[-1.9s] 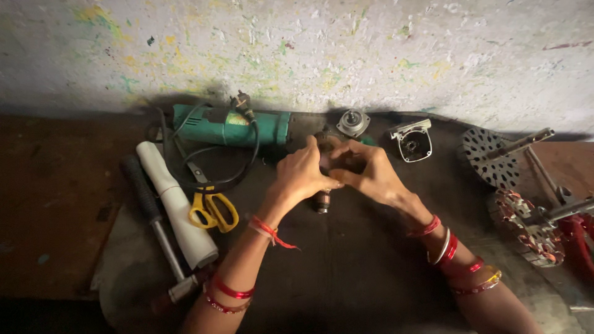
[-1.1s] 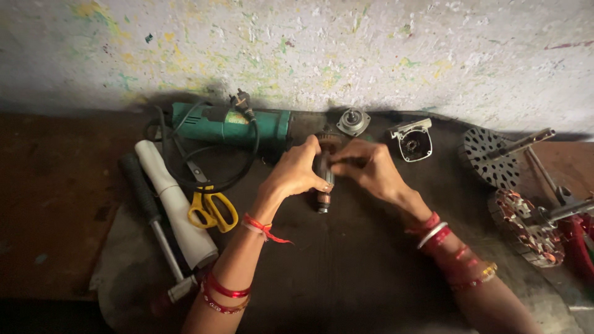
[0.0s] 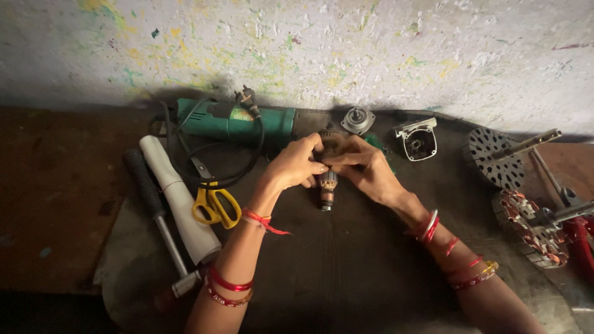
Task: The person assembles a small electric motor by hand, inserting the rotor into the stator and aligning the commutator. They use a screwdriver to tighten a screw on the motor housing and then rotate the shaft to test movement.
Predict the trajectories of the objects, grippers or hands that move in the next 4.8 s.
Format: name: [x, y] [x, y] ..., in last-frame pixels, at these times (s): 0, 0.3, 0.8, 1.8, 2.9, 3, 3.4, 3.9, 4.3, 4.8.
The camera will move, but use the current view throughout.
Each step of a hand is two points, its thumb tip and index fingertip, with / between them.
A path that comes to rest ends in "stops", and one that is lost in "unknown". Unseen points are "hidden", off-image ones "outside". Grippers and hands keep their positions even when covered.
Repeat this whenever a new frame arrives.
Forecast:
left hand: [327, 169]/[320, 151] [330, 186]/[320, 153] [325, 185]/[317, 148] [329, 186]/[319, 149] [325, 184]/[317, 151] [326, 183]/[317, 151] [330, 183]/[319, 151] [329, 184]/[318, 151] [326, 180]/[314, 152] [332, 180]/[314, 146]
right hand: [335, 173]/[327, 161] [337, 169]/[330, 156] [330, 170]/[322, 161] [336, 173]/[323, 162] [333, 173]/[323, 164] [334, 170]/[324, 161] [333, 169]/[325, 158] [335, 167]/[326, 158] [334, 168]/[323, 153] [335, 164]/[324, 150]

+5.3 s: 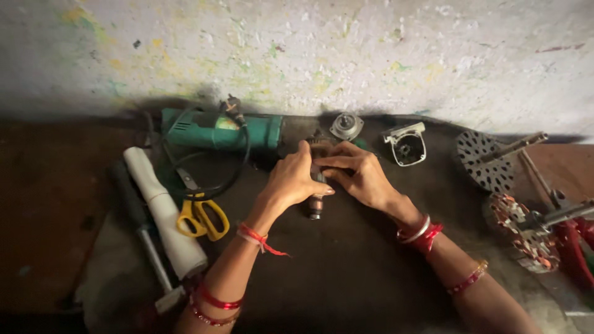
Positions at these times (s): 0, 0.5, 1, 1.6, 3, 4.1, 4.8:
left hand: [331, 192]/[306, 155] [329, 182]/[311, 156] [331, 190]/[309, 158] [329, 193]/[317, 157] [321, 177]/[319, 162] [316, 171]/[317, 174] [326, 202]/[313, 172]
right hand: [330, 176]/[320, 162] [328, 171]/[320, 156] [331, 172]/[323, 158] [326, 179]/[329, 167] [338, 169]/[335, 162] [320, 169]/[343, 165] [318, 163]/[337, 166]

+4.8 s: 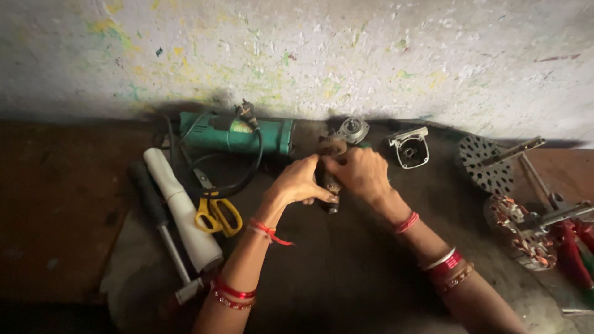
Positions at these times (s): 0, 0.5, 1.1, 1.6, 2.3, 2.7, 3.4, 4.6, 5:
left hand: [332, 200]/[319, 170] [334, 200]/[316, 168] [343, 199]/[313, 163] [334, 187]/[303, 155] [333, 194]/[316, 162] [343, 191]/[331, 159] [340, 199]/[325, 161] stops
right hand: [325, 162]/[343, 164] [323, 177]/[347, 180] [325, 162]/[344, 166] [328, 161]/[350, 172] [326, 176]/[329, 176] [330, 165]/[345, 166] [329, 168]/[331, 166] [332, 160]/[326, 150] [333, 160]/[341, 170]

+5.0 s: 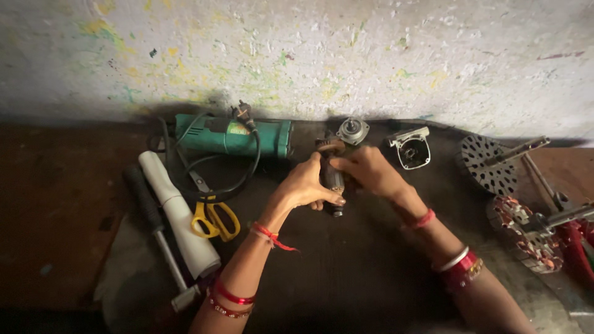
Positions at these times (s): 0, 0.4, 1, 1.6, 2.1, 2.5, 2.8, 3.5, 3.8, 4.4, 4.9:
left hand: [341, 201]/[324, 167] [351, 192]/[315, 164] [335, 194]/[315, 164] [336, 195]/[315, 165] [346, 182]/[317, 160] [343, 196]/[322, 173] [340, 193]/[320, 170] [341, 204]/[321, 167] stops
right hand: [333, 160]/[342, 171] [332, 159]/[336, 160] [340, 194]/[325, 185] [331, 160]/[341, 173] [333, 167]/[343, 183] [335, 170]/[346, 184] [332, 176]/[351, 193] [333, 182]/[351, 201] [333, 174]/[346, 188] [332, 173]/[346, 189] [332, 161]/[345, 175]

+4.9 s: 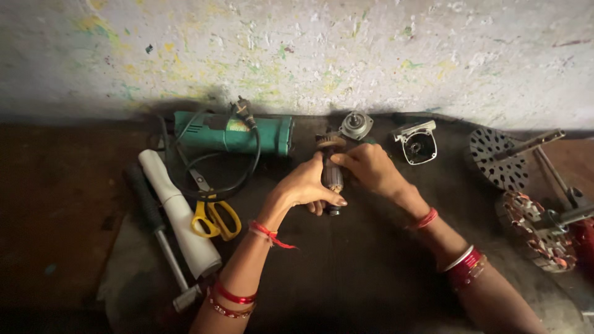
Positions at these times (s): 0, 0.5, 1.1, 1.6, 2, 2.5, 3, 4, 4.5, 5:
left hand: [342, 201]/[326, 163] [339, 200]/[324, 161] [341, 201]/[324, 164] [342, 201]/[324, 167] [341, 200]/[325, 163] [351, 187]/[313, 156] [339, 183]/[325, 182] [334, 202]/[322, 192] stops
right hand: [334, 157]/[347, 170] [331, 162]/[325, 153] [333, 166]/[345, 178] [331, 159]/[348, 166] [333, 160]/[353, 170] [334, 157]/[354, 165] [332, 157]/[351, 168] [336, 176]/[354, 187] [333, 184]/[352, 192] [335, 168]/[349, 181]

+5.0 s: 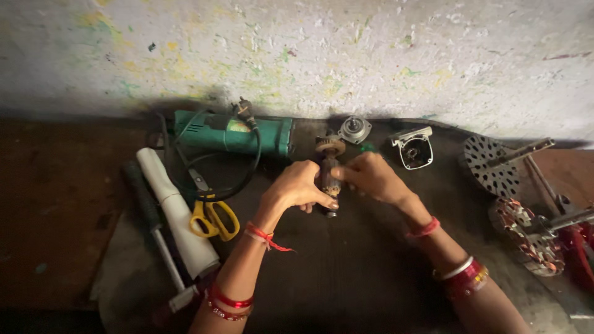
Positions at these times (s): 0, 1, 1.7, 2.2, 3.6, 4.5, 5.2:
left hand: [333, 207]/[318, 195] [341, 192]/[318, 186] [337, 192]/[312, 160] [338, 197]/[305, 160] [337, 201]/[314, 174] [332, 191]/[309, 164] [332, 202]/[313, 165]
right hand: [334, 171]/[348, 184] [337, 177]/[347, 190] [331, 162]/[345, 168] [334, 185]/[350, 193] [332, 159]/[351, 167] [331, 176]/[350, 191] [329, 185]/[347, 197]

